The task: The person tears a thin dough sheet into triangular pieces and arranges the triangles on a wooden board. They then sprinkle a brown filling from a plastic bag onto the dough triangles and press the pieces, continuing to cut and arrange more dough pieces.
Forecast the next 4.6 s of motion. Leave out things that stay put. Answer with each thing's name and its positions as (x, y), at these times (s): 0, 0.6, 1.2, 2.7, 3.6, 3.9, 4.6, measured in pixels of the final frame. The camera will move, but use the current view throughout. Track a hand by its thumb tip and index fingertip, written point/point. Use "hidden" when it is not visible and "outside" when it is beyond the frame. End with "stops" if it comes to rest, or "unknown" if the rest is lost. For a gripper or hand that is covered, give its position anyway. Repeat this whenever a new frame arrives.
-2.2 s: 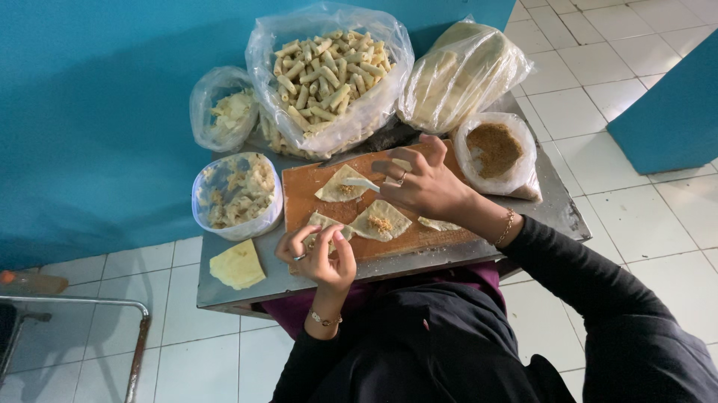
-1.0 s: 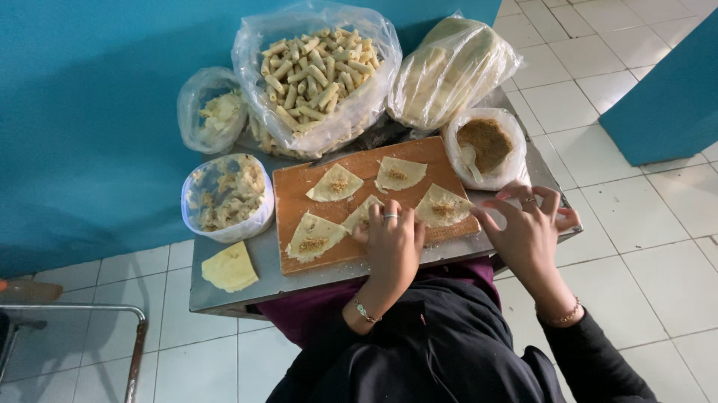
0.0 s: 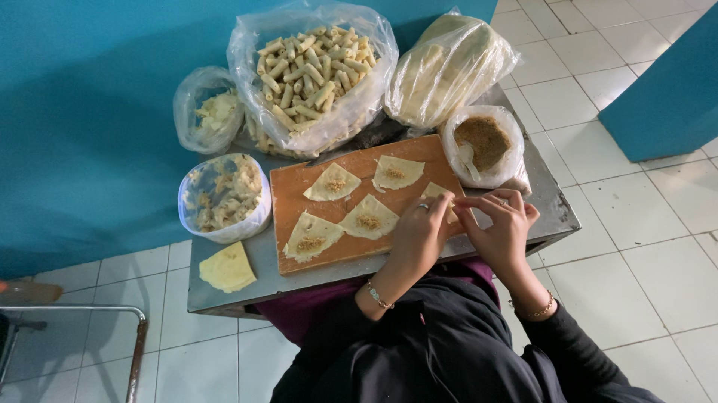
triangular dough piece with filling: (440, 200) (441, 201) (437, 199) (439, 194) (439, 190) (437, 181) (415, 186)
left hand: (448, 214)/(452, 191) (445, 226)/(443, 208) (438, 211)/(430, 211) (426, 208)/(427, 198) (421, 207)/(428, 187) (418, 203)/(422, 177) (334, 217)/(332, 202)
right hand: (457, 210)/(461, 202) (461, 212)/(454, 206) (453, 208)/(456, 193) (443, 206)/(442, 193) (443, 197)/(437, 189) (454, 196)/(432, 184) (424, 197)/(414, 186)

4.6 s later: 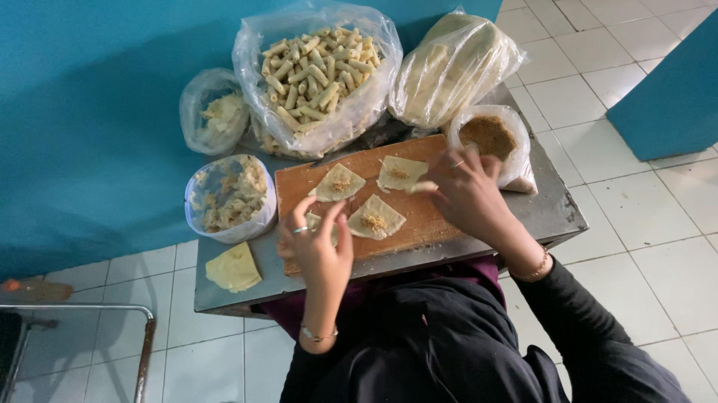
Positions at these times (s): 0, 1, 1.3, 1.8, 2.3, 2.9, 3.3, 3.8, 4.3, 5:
left hand: (342, 218)/(341, 203) (353, 226)/(347, 225) (357, 221)/(356, 218) (363, 223)/(369, 203) (356, 223)/(351, 219) (366, 211)/(366, 194) (372, 212)/(376, 190) (375, 216)/(378, 205) (372, 227)/(375, 213) (374, 219)/(373, 212)
right hand: (431, 198)/(421, 187) (399, 226)/(410, 214) (388, 224)/(397, 216) (391, 221)/(393, 207) (396, 220)/(396, 208) (391, 224)/(391, 209) (388, 223)/(387, 204) (383, 225)/(384, 198) (386, 231)/(387, 202) (386, 216)/(385, 208)

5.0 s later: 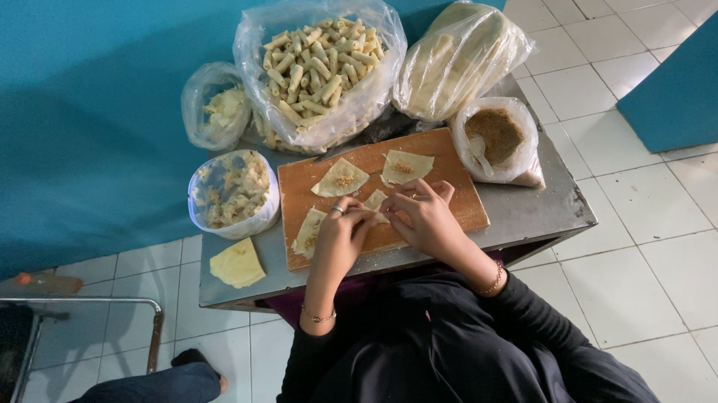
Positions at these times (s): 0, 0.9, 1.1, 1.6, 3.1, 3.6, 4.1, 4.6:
triangular dough piece with filling: (377, 208) (375, 208) (374, 205) (377, 200) (375, 194) (373, 186) hidden hidden
left hand: (374, 221)/(372, 214) (374, 222)/(374, 213) (373, 222)/(368, 215) (374, 214)/(370, 213) (373, 207)/(374, 190) (351, 209)/(362, 175) (272, 250)/(270, 237) (287, 258)/(271, 253)
right hand: (386, 218)/(386, 209) (379, 224)/(382, 213) (379, 220)/(381, 212) (379, 223)/(380, 213) (390, 202)/(379, 190) (386, 197)/(382, 180) (359, 231)/(363, 227) (334, 222)/(335, 206)

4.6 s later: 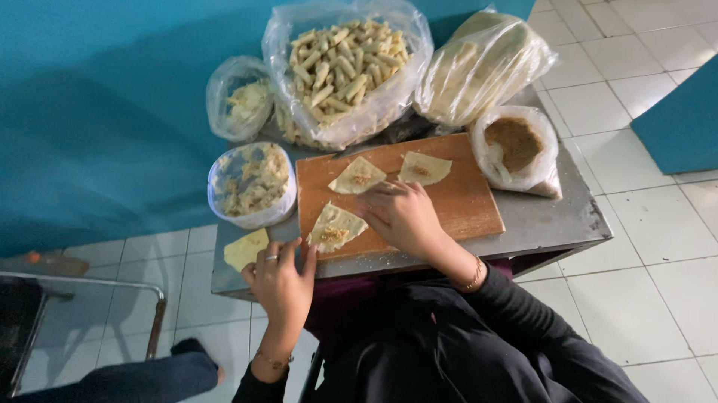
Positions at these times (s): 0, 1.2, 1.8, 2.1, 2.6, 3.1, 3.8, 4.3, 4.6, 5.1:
triangular dough piece with filling: (334, 231) (329, 227) (329, 224) (330, 221) (332, 219) (330, 221) (331, 220) (332, 219) (329, 214) (331, 213)
left hand: (312, 247)/(297, 241) (326, 237)/(327, 222) (332, 249)/(331, 231) (329, 240)/(330, 229) (331, 229)/(322, 222) (332, 240)/(327, 233) (331, 232)/(323, 232) (330, 232)/(325, 228) stops
right hand: (360, 215)/(361, 201) (342, 234)/(335, 202) (347, 239)/(324, 202) (344, 227)/(331, 197) (338, 228)/(338, 212) (350, 227)/(330, 201) (355, 227)/(332, 211) (351, 230)/(349, 219) (337, 231)/(335, 221) (343, 228)/(338, 220)

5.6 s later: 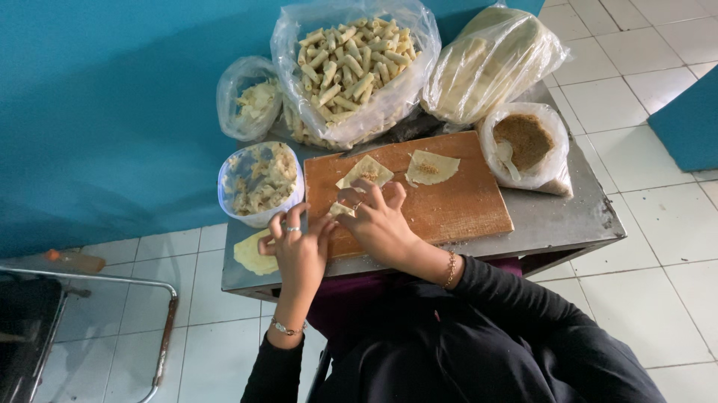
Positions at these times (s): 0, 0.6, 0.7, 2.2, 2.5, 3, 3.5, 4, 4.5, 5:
left hand: (333, 228)/(328, 221) (323, 223)/(329, 207) (326, 225)/(330, 210) (370, 77)/(335, 39) (412, 177)/(400, 181) (411, 190)/(418, 187) (438, 176)/(441, 166) (448, 184)/(455, 168) (444, 188)/(446, 178) (444, 187)/(443, 182)
right hand: (350, 227)/(339, 217) (351, 221)/(339, 198) (350, 219)/(339, 195) (450, 192)/(438, 178) (485, 183)/(487, 171) (465, 177)/(473, 171) (463, 178)/(469, 149) (471, 186)/(462, 147) (471, 196)/(453, 147) (466, 174)/(452, 159)

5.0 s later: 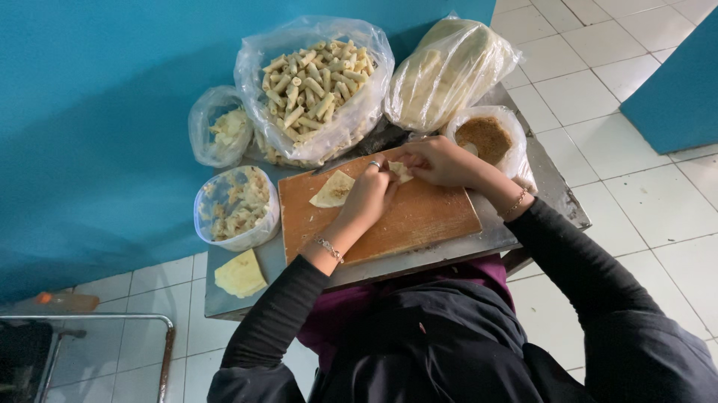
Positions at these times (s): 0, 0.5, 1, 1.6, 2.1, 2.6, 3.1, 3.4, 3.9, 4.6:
triangular dough piece with filling: (399, 172) (396, 170) (394, 166) (392, 161) (389, 160) (387, 153) (385, 153) (382, 154) hidden hidden
left hand: (396, 185)/(396, 180) (392, 176)/(391, 169) (393, 175)/(390, 173) (390, 173)/(387, 174) (389, 170)/(380, 169) (374, 170)/(377, 166) (370, 169)/(374, 156) (358, 170)/(358, 163) (311, 191)/(306, 186) (312, 194)/(306, 190)
right hand: (414, 170)/(400, 158) (405, 172)/(401, 166) (408, 177)/(403, 168) (402, 167)/(397, 164) (400, 166)/(396, 163) (404, 162)/(384, 154) (401, 156)/(384, 151) (397, 155)/(380, 152) (361, 153)/(350, 149) (349, 189)/(359, 183)

